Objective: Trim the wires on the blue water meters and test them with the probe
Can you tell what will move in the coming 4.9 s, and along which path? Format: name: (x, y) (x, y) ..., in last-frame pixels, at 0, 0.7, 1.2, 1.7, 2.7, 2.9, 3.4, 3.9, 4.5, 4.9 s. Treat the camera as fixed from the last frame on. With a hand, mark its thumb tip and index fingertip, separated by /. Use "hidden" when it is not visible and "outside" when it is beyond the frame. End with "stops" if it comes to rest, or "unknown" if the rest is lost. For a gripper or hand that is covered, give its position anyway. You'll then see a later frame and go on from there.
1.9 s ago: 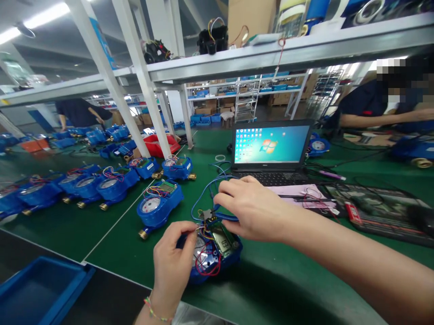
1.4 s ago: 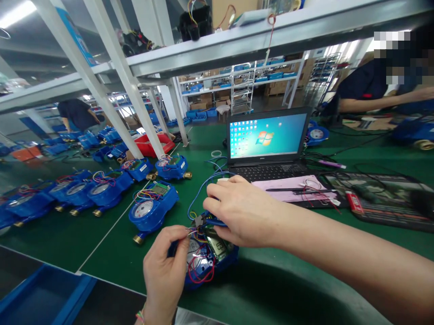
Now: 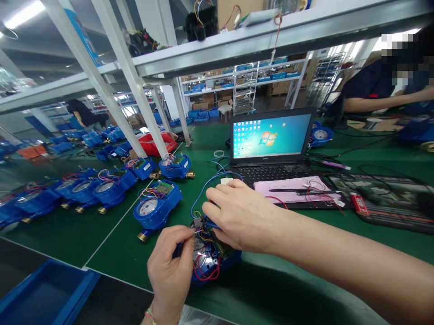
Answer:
blue water meter: (212, 257) (212, 257) (212, 257) (212, 257) (212, 257) (212, 257) (217, 247) (216, 247) (218, 255) (215, 252)
blue-handled wire cutters: (207, 224) (214, 199) (165, 193) (159, 191) (195, 182) (197, 194) stops
test probe with red cable: (240, 215) (240, 215) (240, 215) (240, 215) (240, 215) (240, 215) (245, 213) (249, 203) (232, 229) (233, 229)
left hand: (190, 235)/(194, 238) (144, 214)/(146, 216) (148, 193)/(145, 200) (149, 190)/(144, 197) (139, 212)/(141, 211) (158, 227)/(159, 221) (218, 268)/(205, 226) (209, 258)/(212, 232) (206, 268)/(214, 237) (224, 248)/(226, 256)
right hand: (213, 223)/(214, 217) (217, 206)/(212, 194) (168, 197)/(169, 190) (156, 197)/(162, 187) (191, 177)/(197, 180) (205, 174)/(208, 176) (249, 208)/(244, 204) (249, 202)/(249, 199) (238, 229)/(236, 226) (237, 235)/(244, 240)

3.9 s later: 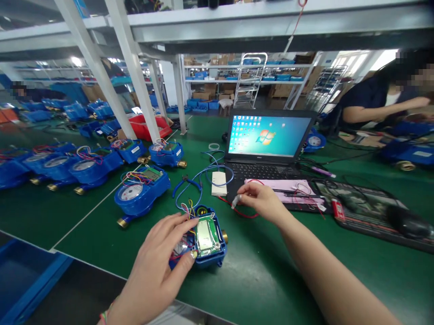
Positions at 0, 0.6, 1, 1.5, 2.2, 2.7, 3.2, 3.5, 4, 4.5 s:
blue water meter: (199, 240) (199, 248) (197, 245) (199, 249) stops
test probe with red cable: (238, 199) (219, 225) (221, 225) (231, 224) (213, 240) (211, 239) (210, 240) (210, 239) (209, 241) (209, 250)
left hand: (190, 252)/(196, 225) (186, 262)/(198, 231) (208, 243)/(209, 252) (185, 246)/(196, 254) (209, 270)/(199, 221) (209, 266)/(200, 221) stops
right hand: (238, 198)/(238, 196) (225, 225)/(223, 222) (223, 231)/(230, 236) (220, 236)/(221, 230) (211, 250)/(208, 248) (208, 248)/(207, 248) (207, 247)/(207, 249) (207, 248)/(206, 249) (207, 251)/(204, 252) (205, 257)/(199, 258)

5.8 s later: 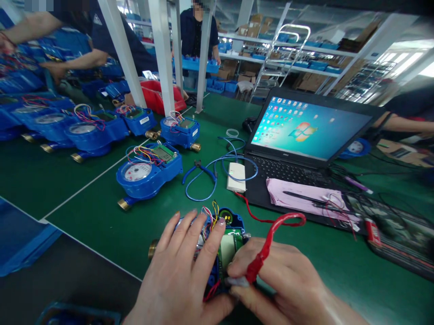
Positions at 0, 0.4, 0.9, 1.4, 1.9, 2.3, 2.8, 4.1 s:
test probe with red cable: (251, 274) (251, 275) (250, 276) (251, 275) (251, 275) (250, 275) (250, 275) (252, 195)
left hand: (229, 278)/(222, 226) (232, 283)/(224, 228) (236, 285)/(224, 227) (235, 283)/(224, 226) (232, 282)/(223, 225) (234, 283)/(223, 226) (232, 285)/(223, 226) (222, 281)/(225, 225)
right hand: (239, 280)/(236, 281) (235, 282)/(233, 283) (237, 284)/(233, 284) (235, 284)/(234, 283) (235, 282)/(233, 282) (235, 286)/(233, 285) (234, 283)/(231, 283) (254, 200)/(247, 204)

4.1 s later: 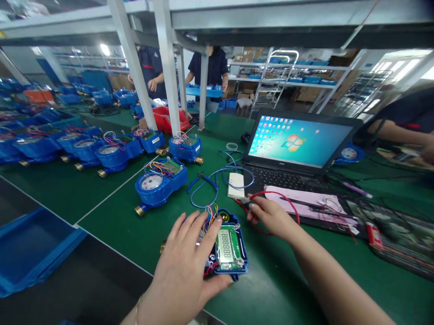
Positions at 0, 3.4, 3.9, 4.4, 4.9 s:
blue water meter: (161, 183) (155, 191) (154, 199) (167, 270) (199, 281)
test probe with red cable: (248, 200) (254, 220) (254, 220) (254, 220) (255, 213)
left hand: (223, 272)/(222, 221) (164, 188)/(143, 171) (158, 194)/(149, 181) (160, 285)/(164, 229) (178, 291)/(186, 237)

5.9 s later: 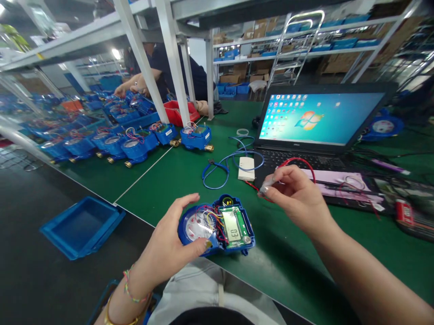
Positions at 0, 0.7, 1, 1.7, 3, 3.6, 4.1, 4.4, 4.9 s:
test probe with red cable: (271, 181) (263, 209) (261, 208) (244, 225) (240, 226) (238, 226) (236, 225) (236, 233) (242, 238)
left hand: (203, 236)/(198, 201) (216, 241)/(226, 244) (213, 236)/(224, 242) (214, 235)/(224, 232) (217, 236)/(222, 236) (216, 235)/(222, 234) (217, 233)/(223, 233) (216, 234)/(223, 234) (215, 231)/(224, 227)
right hand: (263, 189)/(275, 183) (254, 219)/(250, 215) (252, 222)/(250, 215) (237, 235)/(234, 234) (236, 236)/(232, 234) (236, 236)/(230, 234) (236, 234)/(228, 234) (238, 242)/(225, 241) (238, 244)/(229, 244)

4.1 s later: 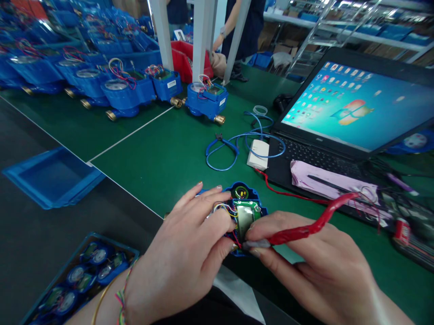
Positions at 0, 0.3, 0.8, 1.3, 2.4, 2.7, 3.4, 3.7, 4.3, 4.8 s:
test probe with red cable: (273, 240) (274, 254) (275, 260) (271, 259) (279, 236) (278, 237) (277, 236) (277, 246) (272, 252) (271, 257)
left hand: (228, 234)/(235, 234) (226, 236)/(234, 236) (226, 232)/(238, 228) (215, 229)/(230, 226) (227, 229)/(231, 235) (227, 229)/(231, 235) (227, 229)/(231, 234) (226, 229)/(231, 235) (226, 228)/(232, 233) (223, 225)/(232, 229)
right hand: (259, 244)/(251, 245) (260, 256)/(246, 256) (256, 255)/(245, 253) (253, 240)/(246, 250) (259, 242)/(256, 240) (260, 244)/(255, 239) (258, 241)/(252, 241) (256, 246)/(244, 245) (254, 246)/(244, 252) (253, 242)/(245, 250)

